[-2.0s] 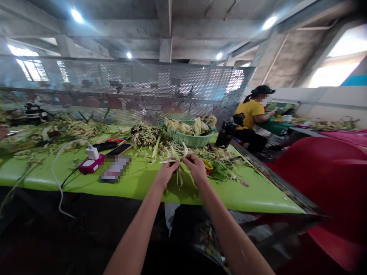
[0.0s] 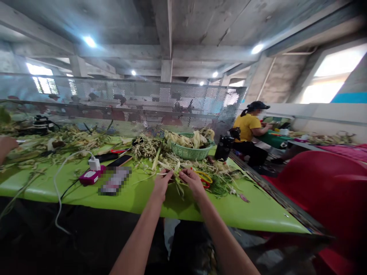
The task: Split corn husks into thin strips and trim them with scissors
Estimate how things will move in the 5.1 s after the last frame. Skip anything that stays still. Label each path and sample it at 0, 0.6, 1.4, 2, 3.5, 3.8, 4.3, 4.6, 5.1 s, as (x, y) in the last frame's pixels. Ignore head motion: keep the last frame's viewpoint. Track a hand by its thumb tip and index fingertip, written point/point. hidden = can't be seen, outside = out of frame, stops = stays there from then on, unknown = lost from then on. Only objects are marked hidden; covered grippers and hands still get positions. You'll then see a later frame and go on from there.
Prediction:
left hand: (175, 171)/(174, 172) (177, 173)/(177, 174) (183, 178)/(182, 181) (182, 177)/(180, 177) (179, 175)/(178, 178) (178, 177)/(178, 180) (179, 179)/(178, 182) (178, 177)/(177, 181) (181, 180)/(183, 183)
right hand: (179, 172)/(180, 174) (180, 173)/(180, 173) (181, 172)/(182, 172) (183, 171)/(183, 172) (181, 171)/(182, 173) (186, 169)/(186, 170) (191, 168)/(192, 168) (191, 167)/(194, 166) (180, 173)/(182, 174)

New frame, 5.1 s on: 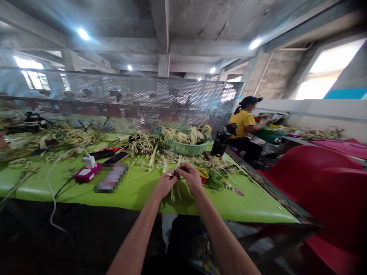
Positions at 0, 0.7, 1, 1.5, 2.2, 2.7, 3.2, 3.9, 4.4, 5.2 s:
pale corn husk strips: (176, 175) (172, 171) (176, 173) (176, 173) (175, 173) (172, 170) (169, 171) (175, 174) (168, 171) (174, 173)
left hand: (178, 176)/(181, 178) (170, 166)/(171, 168) (178, 173)/(176, 176) (176, 173)/(173, 177) (177, 174)/(176, 176) (172, 169)/(172, 174) (169, 167)/(169, 172) (178, 173)/(176, 178) (170, 166)/(171, 170) (177, 174)/(174, 175)
right hand: (177, 169)/(179, 170) (181, 166)/(183, 160) (183, 166)/(187, 158) (187, 163)/(193, 155) (180, 166)/(180, 168) (189, 162)/(190, 162) (172, 172)/(176, 174) (177, 167)/(179, 171) (172, 172)/(175, 176) (177, 168)/(179, 170)

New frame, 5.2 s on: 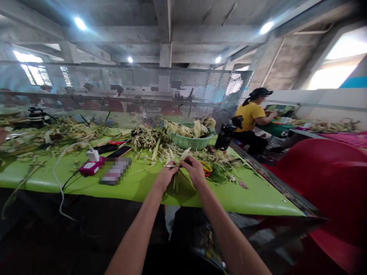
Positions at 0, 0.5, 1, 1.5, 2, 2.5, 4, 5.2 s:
left hand: (180, 168)/(177, 168) (176, 164)/(178, 166) stops
right hand: (181, 162)/(182, 163) (178, 164)/(178, 162) (179, 164)/(178, 164) (178, 165)/(177, 164) (178, 165)/(175, 165) (179, 163)/(181, 160) (178, 163)/(177, 164) (177, 164)/(177, 166)

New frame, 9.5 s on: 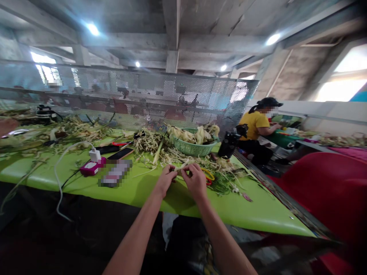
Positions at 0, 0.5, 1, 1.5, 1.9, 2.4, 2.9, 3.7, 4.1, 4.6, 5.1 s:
right hand: (183, 170)/(183, 173) (183, 171)/(184, 174) (184, 171)/(184, 174) (182, 171)/(185, 175) (183, 171)/(185, 174) (182, 170)/(184, 173) (182, 170)/(182, 172) (183, 169)/(182, 168) (182, 169)/(182, 168) (182, 170)/(184, 166) (182, 170)/(183, 164)

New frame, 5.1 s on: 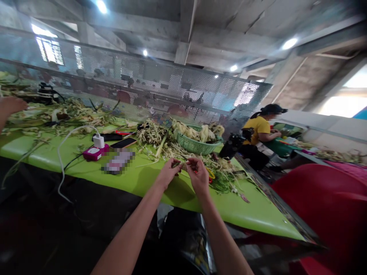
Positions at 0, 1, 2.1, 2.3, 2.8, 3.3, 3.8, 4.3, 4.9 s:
pale corn husk strips: (183, 164) (184, 165) (182, 163) (182, 163) (182, 165) (188, 167) (185, 165) (186, 164) (191, 169)
left hand: (184, 165)/(180, 165) (184, 166)/(182, 165) (182, 163)/(178, 163) (181, 163)/(177, 162) (184, 166)/(182, 166) (190, 173)/(188, 172) (185, 165)/(182, 165) (187, 166)/(184, 166) (191, 170)/(188, 172)
right hand: (187, 166)/(189, 160) (187, 166)/(189, 160) (188, 164)/(187, 163) (189, 164)/(188, 163) (186, 166)/(186, 162) (192, 161)/(190, 161) (187, 164)/(188, 164) (191, 162)/(190, 160) (195, 160)/(195, 164)

